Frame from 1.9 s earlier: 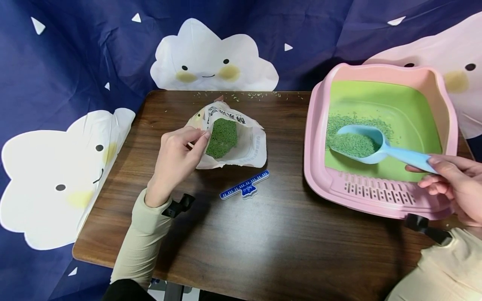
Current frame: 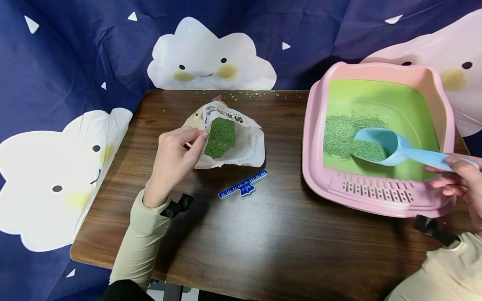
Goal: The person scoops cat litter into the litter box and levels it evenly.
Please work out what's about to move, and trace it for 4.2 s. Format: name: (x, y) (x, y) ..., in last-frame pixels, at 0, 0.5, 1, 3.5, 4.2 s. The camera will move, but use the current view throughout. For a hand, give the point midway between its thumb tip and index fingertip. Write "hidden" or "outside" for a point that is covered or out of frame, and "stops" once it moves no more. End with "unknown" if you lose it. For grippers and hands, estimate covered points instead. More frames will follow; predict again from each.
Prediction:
light blue plastic scoop: (392, 150) (396, 148) (399, 143) (418, 83) (362, 87)
right hand: (447, 158) (450, 157) (450, 157) (452, 145) (400, 149)

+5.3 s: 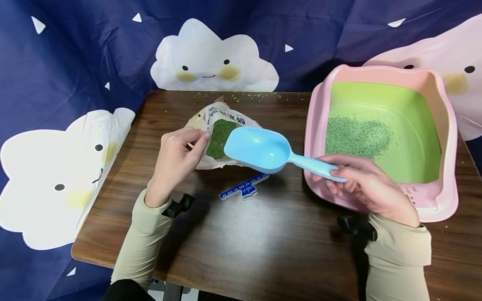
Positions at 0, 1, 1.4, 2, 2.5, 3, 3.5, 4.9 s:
light blue plastic scoop: (273, 154) (256, 154) (254, 152) (246, 150) (242, 148) (237, 143) (235, 141) (230, 140)
left hand: (213, 140) (216, 145) stops
right hand: (330, 169) (289, 159) (278, 156) (266, 153) (259, 152) (252, 153) (251, 149) (247, 156)

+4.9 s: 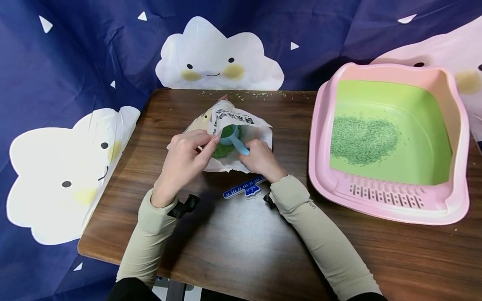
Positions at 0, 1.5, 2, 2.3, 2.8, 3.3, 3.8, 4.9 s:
light blue plastic scoop: (233, 139) (232, 136) (232, 134) (234, 135) (236, 138) (245, 140) (247, 141) (260, 146)
left hand: (221, 145) (220, 144) (220, 143) (220, 141) (218, 140) stops
right hand: (251, 155) (242, 143) (244, 140) (247, 143) (257, 147) (272, 150) (277, 152) (297, 159)

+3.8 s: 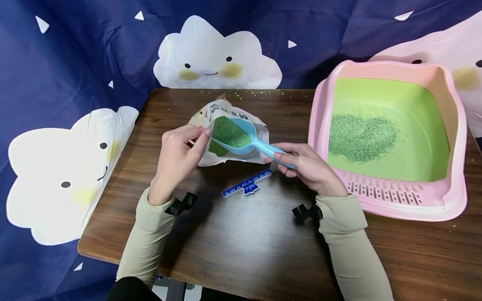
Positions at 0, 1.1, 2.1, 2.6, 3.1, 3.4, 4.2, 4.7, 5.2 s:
light blue plastic scoop: (246, 140) (258, 145) (272, 148) (288, 146) (308, 140) (325, 134) (374, 115) (389, 109) (399, 105)
right hand: (276, 151) (295, 157) (319, 163) (342, 164) (363, 159) (380, 156) (427, 148) (436, 142) (434, 142)

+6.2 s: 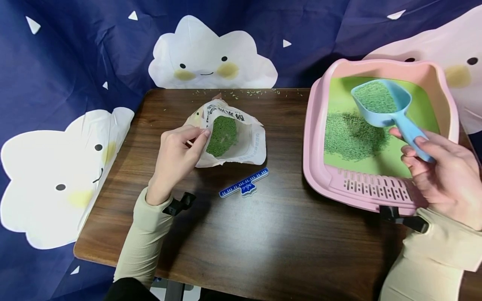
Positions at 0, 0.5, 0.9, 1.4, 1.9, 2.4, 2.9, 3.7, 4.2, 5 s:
light blue plastic scoop: (389, 110) (388, 116) (389, 120) (388, 121) (378, 122) (372, 122) (363, 125) (364, 131) (376, 131) (378, 141)
right hand: (416, 135) (414, 135) (415, 137) (414, 137) (401, 141) (396, 140) (392, 142) (406, 144) (429, 144) (440, 146)

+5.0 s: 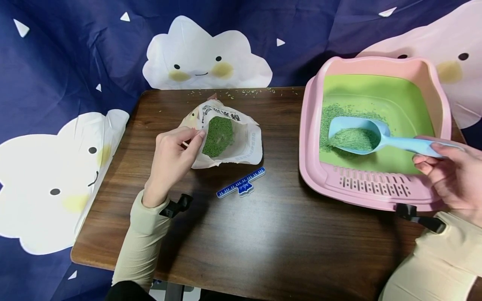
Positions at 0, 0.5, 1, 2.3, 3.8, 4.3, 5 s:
light blue plastic scoop: (372, 138) (370, 139) (377, 142) (391, 142) hidden (338, 128) (285, 120)
white bag of green cat litter: (222, 136) (222, 136) (222, 136) (222, 136) (217, 137) (215, 139) (213, 144)
left hand: (209, 138) (209, 138) (208, 139) (206, 141) (199, 138) (194, 140) (192, 148)
right hand: (433, 142) (430, 142) (436, 145) (454, 147) unknown

